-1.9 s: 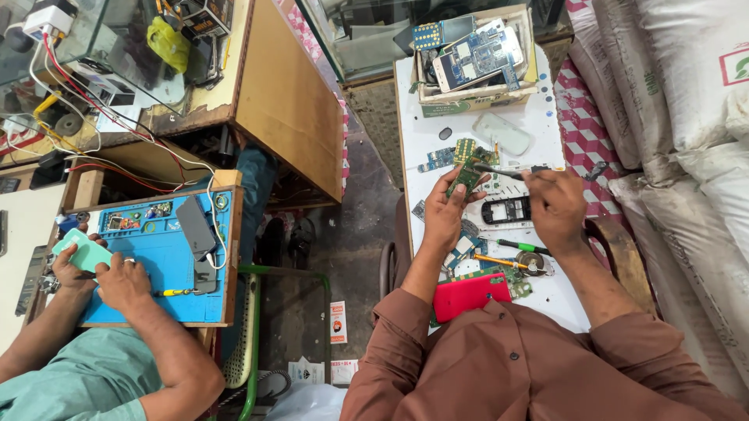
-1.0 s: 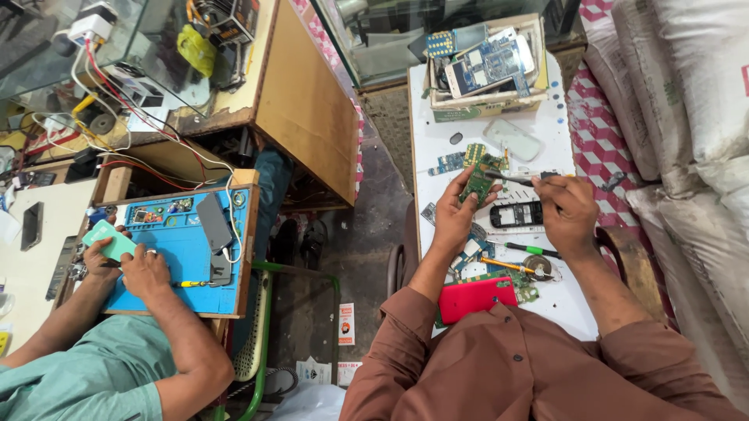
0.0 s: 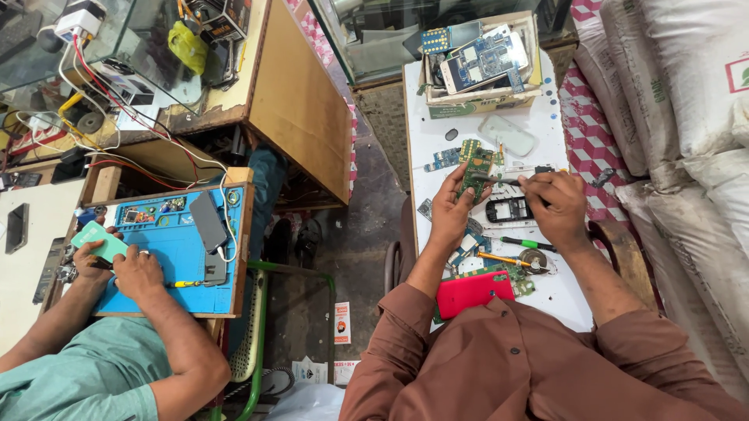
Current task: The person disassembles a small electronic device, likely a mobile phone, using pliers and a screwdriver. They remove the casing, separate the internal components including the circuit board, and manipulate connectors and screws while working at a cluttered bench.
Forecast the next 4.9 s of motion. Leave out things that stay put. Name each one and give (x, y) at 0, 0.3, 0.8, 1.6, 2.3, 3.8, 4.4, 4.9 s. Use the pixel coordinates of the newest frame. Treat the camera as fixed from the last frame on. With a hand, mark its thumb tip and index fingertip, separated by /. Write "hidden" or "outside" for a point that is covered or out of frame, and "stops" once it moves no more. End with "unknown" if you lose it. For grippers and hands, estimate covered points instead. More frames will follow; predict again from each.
green phone circuit board with small screen: (477, 173) (479, 172) (484, 176) (484, 175) (481, 175) (471, 180) (471, 180) (467, 184)
left hand: (473, 187)/(470, 161) (474, 187)/(472, 163) (480, 190)/(480, 166) (477, 189)/(478, 167) (474, 186)/(475, 173) (476, 187)/(475, 167) (477, 193)/(473, 165) (472, 190)/(476, 178)

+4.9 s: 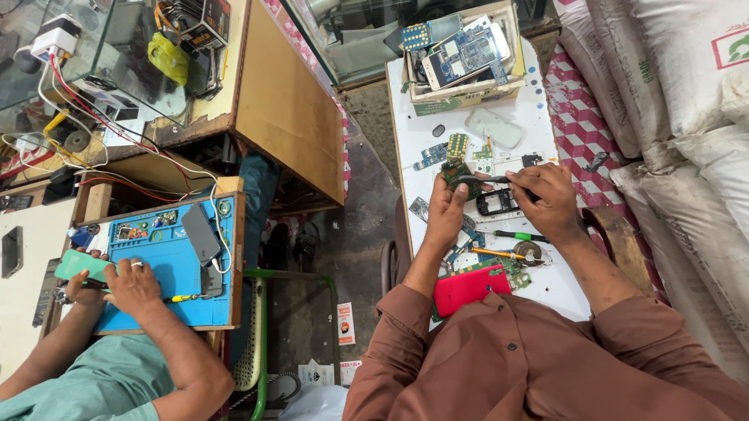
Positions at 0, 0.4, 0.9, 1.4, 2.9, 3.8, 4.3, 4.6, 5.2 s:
green phone circuit board with small screen: (459, 179) (463, 174) (465, 175) (467, 177) (472, 176) (468, 175) (471, 174) stops
black cleaning brush: (504, 180) (506, 178) (506, 181) (516, 175) (514, 177) (525, 170) (519, 173) (516, 174) (510, 179)
left hand: (465, 184)/(468, 172) (457, 182)/(470, 164) (462, 182)/(464, 156) (471, 183)/(472, 162) (464, 181)/(476, 163) (458, 178)/(467, 171) stops
right hand: (510, 187)/(508, 176) (511, 185)/(510, 175) (514, 187)/(511, 177) (520, 180)/(520, 171) (517, 183)/(517, 174) (526, 173)/(527, 164) (522, 177)/(523, 168) (519, 181)/(520, 174) (514, 185)/(513, 176)

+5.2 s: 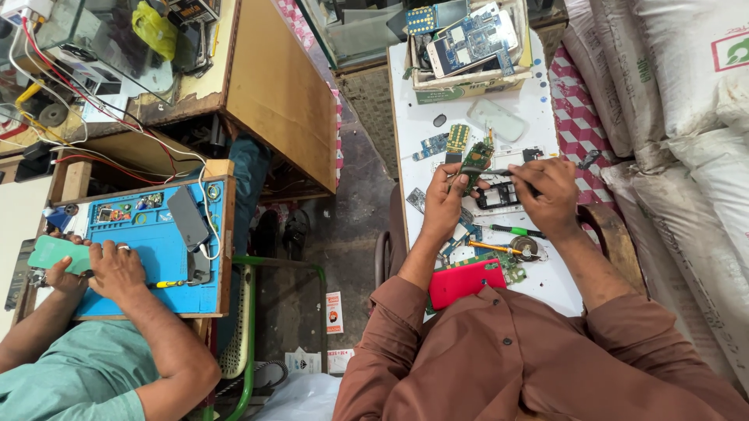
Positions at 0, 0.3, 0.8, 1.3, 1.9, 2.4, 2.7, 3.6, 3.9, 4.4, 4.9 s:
right hand: (512, 179)/(512, 170) (515, 181)/(514, 171) (517, 178)/(517, 169) (517, 175)/(519, 164) (519, 175)/(520, 163) (520, 174)/(521, 163) (521, 170)/(523, 157) (511, 181)/(511, 169) (519, 174)/(521, 163) (511, 182)/(512, 170) (515, 178)/(519, 168)

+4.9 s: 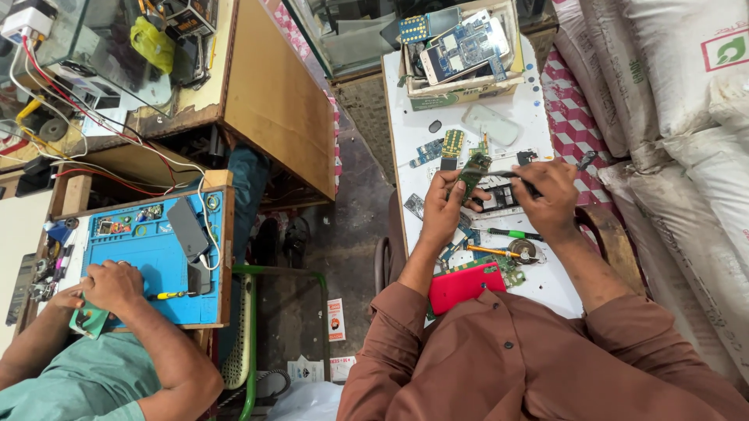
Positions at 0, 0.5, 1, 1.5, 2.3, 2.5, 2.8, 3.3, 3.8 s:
green phone circuit board with small screen: (472, 175) (471, 175) (464, 172) (465, 175) (464, 176) (461, 176) (460, 177) (454, 176) (467, 178)
left hand: (463, 179)/(466, 174) (466, 181)/(465, 175) (466, 185)/(460, 151) (468, 186)/(460, 151) (466, 183)/(467, 160) (461, 186)/(464, 165) (457, 186)/(461, 167) (463, 189)/(448, 158) (478, 185)/(465, 165)

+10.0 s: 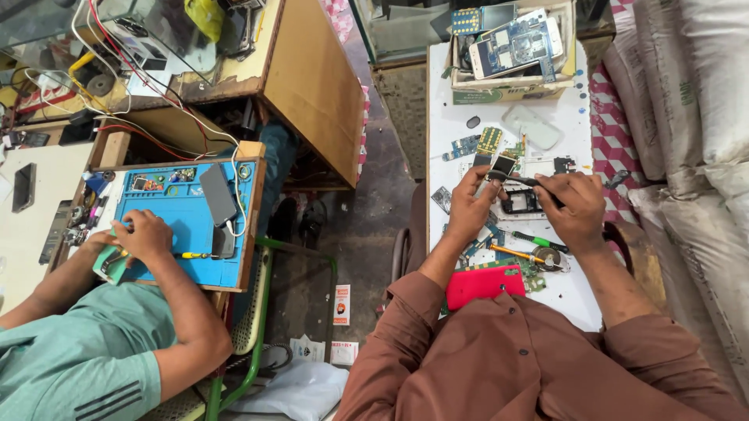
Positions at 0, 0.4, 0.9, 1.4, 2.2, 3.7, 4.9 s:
green phone circuit board with small screen: (497, 174) (494, 177) (487, 177) (489, 182) (485, 183) (538, 197) (531, 203)
black cleaning brush: (532, 182) (538, 177) (534, 180) (535, 186) (538, 183) (574, 213) (567, 204)
left hand: (499, 183)/(498, 172) (498, 180)/(499, 170) (492, 184)/(483, 160) (492, 188)/(492, 165) (486, 191)/(486, 168) (541, 202)/(548, 181) (527, 212)/(531, 196)
right hand: (537, 188)/(541, 178) (537, 186)/(541, 175) (538, 189)/(541, 176) (535, 191)/(538, 179) (542, 188)/(547, 175) (551, 201)/(561, 182) (549, 199)/(555, 185)

